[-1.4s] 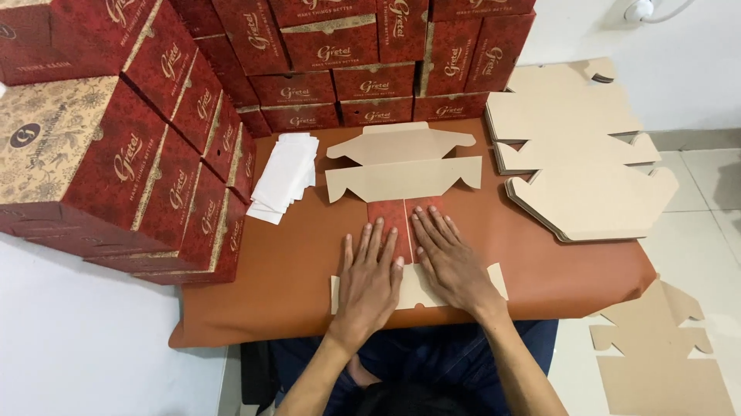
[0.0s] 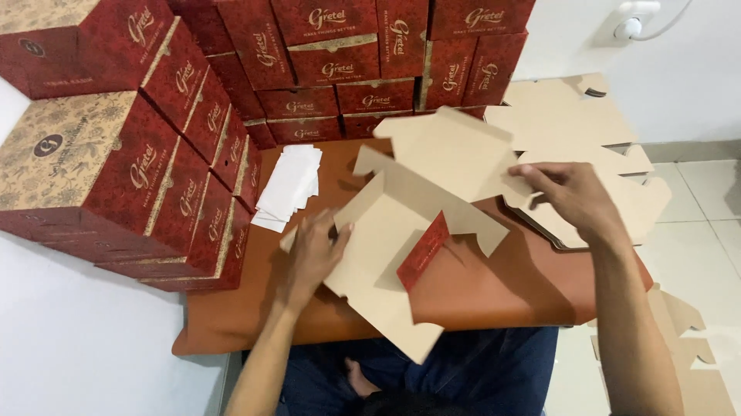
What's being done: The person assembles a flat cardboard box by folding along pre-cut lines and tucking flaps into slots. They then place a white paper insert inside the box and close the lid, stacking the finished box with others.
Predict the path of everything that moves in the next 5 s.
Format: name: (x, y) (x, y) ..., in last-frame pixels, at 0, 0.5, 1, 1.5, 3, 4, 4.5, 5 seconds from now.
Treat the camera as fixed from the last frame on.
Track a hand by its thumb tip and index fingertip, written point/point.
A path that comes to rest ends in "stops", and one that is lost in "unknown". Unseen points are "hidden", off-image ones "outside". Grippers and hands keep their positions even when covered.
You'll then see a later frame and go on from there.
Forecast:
red and tan cardboard box: (408, 225) (445, 194) (436, 196) (430, 193) (443, 190) (443, 190) (426, 185) (422, 184)
left hand: (351, 224)/(348, 209) (384, 174)/(379, 150) (334, 252)/(357, 231) (361, 263)/(366, 251) (403, 225)/(404, 211) (402, 231)/(405, 220) stops
right hand: (521, 167)/(509, 176) (545, 221)/(541, 222) (446, 227)/(439, 200) (410, 216)/(401, 212) (417, 230)/(408, 205) (502, 258)/(485, 241) (449, 218)/(451, 206) (439, 217)/(443, 207)

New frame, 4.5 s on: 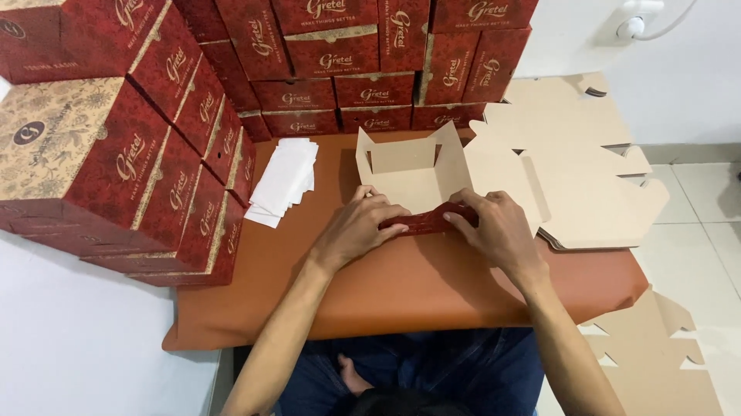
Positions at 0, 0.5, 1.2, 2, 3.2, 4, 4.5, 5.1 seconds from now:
red and tan cardboard box: (426, 183) (422, 182) (422, 183) (420, 182) (419, 183) (392, 224) (396, 228) (385, 209)
left hand: (401, 229)/(404, 220) (402, 229)/(404, 220) (401, 229)/(404, 219) (402, 228)/(405, 218) (396, 234)/(404, 220) (443, 325)/(448, 272) (360, 207)/(368, 199) (355, 259)/(372, 232)
right hand: (449, 217)/(451, 205) (438, 216)/(443, 206) (443, 218)/(444, 209) (429, 224)/(430, 213) (417, 223)/(419, 219) (452, 256)/(450, 236) (431, 275)/(425, 273) (449, 203)/(447, 199)

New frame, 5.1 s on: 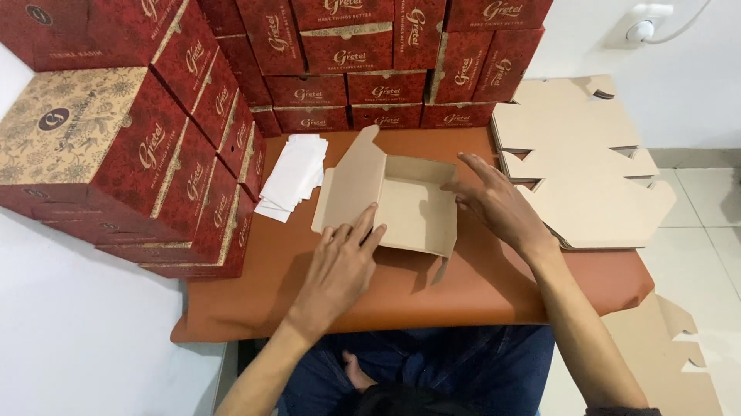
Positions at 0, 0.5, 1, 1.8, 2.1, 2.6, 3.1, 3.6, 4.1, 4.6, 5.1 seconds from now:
red and tan cardboard box: (394, 206) (399, 196) (403, 192) (399, 191) (401, 188) (402, 191) (403, 188) (408, 185) (403, 204) (416, 215) (413, 201)
left hand: (364, 254)/(382, 228) (408, 237)/(403, 236) (402, 237)/(401, 228) (403, 235)/(409, 205) (403, 218)/(420, 202) (393, 233)/(396, 230) (399, 225)/(403, 211) (406, 230)/(417, 209) (393, 234)/(392, 248) (364, 220)/(376, 218) (314, 185)/(318, 163)
right hand: (457, 201)/(455, 197) (470, 239)/(449, 223) (445, 214)/(457, 210) (429, 230)/(437, 218) (429, 232)/(436, 216) (428, 227)/(432, 214) (426, 231)/(431, 217) (424, 231)/(431, 218) (455, 200)/(446, 184) (461, 203)/(452, 207) (450, 193)/(448, 195)

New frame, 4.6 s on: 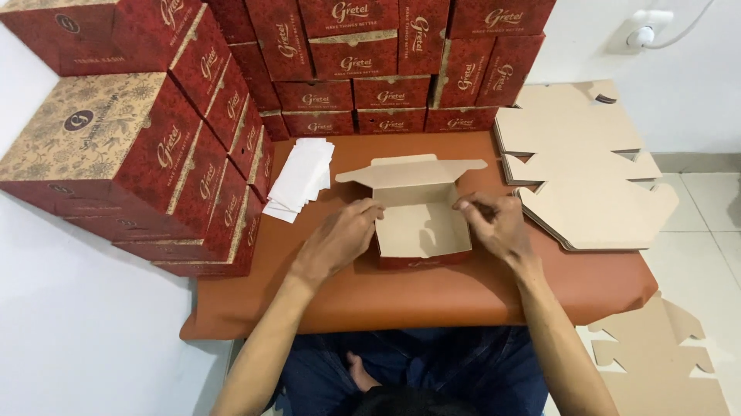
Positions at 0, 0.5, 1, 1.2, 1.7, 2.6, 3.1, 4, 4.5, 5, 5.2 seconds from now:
red and tan cardboard box: (419, 217) (416, 203) (415, 207) (415, 207) (415, 207) (415, 207) (415, 207) (416, 190) (418, 188) (424, 204) (424, 199)
white paper insert: (299, 177) (299, 177) (303, 168) (304, 173) (382, 175) (417, 185) (417, 208) stops
left hand: (368, 222)/(380, 221) (319, 188)/(323, 167) (304, 198)/(306, 199) (299, 194)/(300, 195) (355, 183)/(360, 177) (380, 203)/(395, 198) (379, 192)/(388, 184) (348, 151)/(334, 137) (355, 167)/(358, 156) (376, 200)/(375, 195) (372, 190)/(373, 180)
right hand: (463, 206)/(455, 210) (452, 196)/(450, 198) (468, 185)/(465, 199) (464, 185)/(464, 200) (426, 156)/(405, 149) (442, 194)/(437, 188) (446, 188)/(449, 183) (487, 156)/(491, 121) (490, 163)/(491, 156) (468, 206)/(470, 177) (466, 198)/(467, 170)

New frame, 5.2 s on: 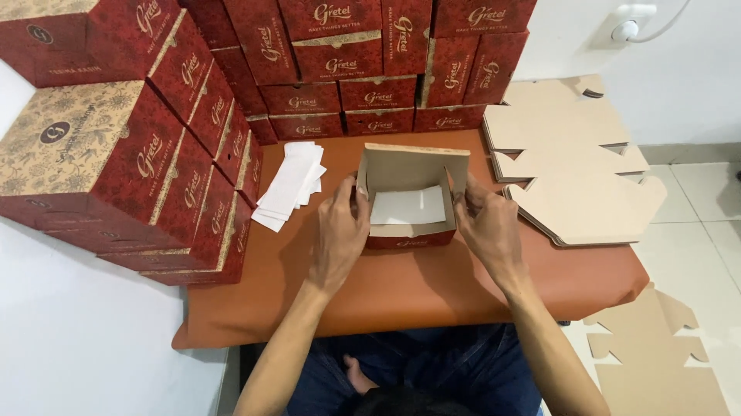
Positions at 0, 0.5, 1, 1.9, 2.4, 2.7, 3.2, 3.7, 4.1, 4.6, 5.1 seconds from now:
left hand: (362, 192)/(362, 182) (369, 207)/(363, 183) (373, 221)/(364, 167) (378, 217)/(376, 193) (384, 224)/(379, 191) (380, 220)/(379, 191) (372, 222)/(376, 194) (374, 224)/(378, 194) (373, 227)/(378, 194) (373, 225)/(372, 189) (382, 229)/(373, 189)
right hand: (456, 198)/(457, 169) (442, 207)/(452, 187) (445, 224)/(445, 163) (436, 214)/(426, 181) (431, 219)/(427, 183) (431, 216)/(426, 183) (441, 208)/(425, 182) (440, 206)/(427, 174) (438, 212)/(426, 181) (438, 213)/(428, 185) (433, 218)/(430, 181)

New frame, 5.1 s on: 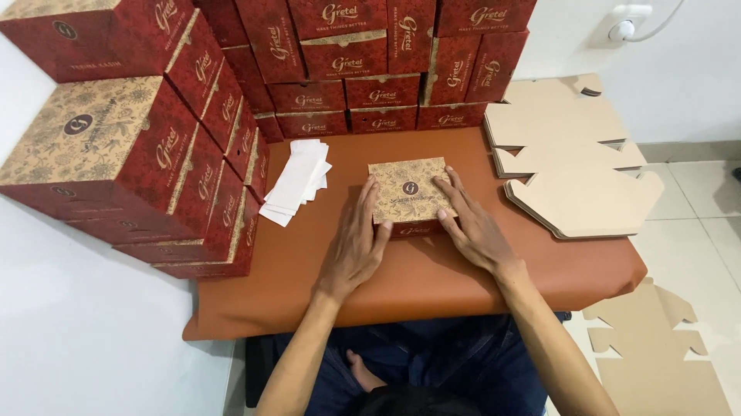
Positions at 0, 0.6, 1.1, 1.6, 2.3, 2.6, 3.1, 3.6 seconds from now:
red and tan cardboard box: (412, 198) (411, 199) (402, 191) (263, 109) (86, 99) (81, 94) (72, 94) (72, 94)
left hand: (389, 221)/(379, 184) (400, 229)/(376, 184) (384, 220)/(364, 178) (243, 200)/(171, 152) (96, 176)/(2, 134) (90, 169)/(2, 129) (213, 188)/(157, 159) (424, 187)/(417, 152)
right hand: (437, 211)/(434, 176) (424, 225)/(433, 175) (411, 218)/(421, 166) (304, 142)/(297, 72) (125, 68)/(92, 27) (122, 82)/(106, 49) (218, 100)/(212, 66) (493, 143)/(494, 125)

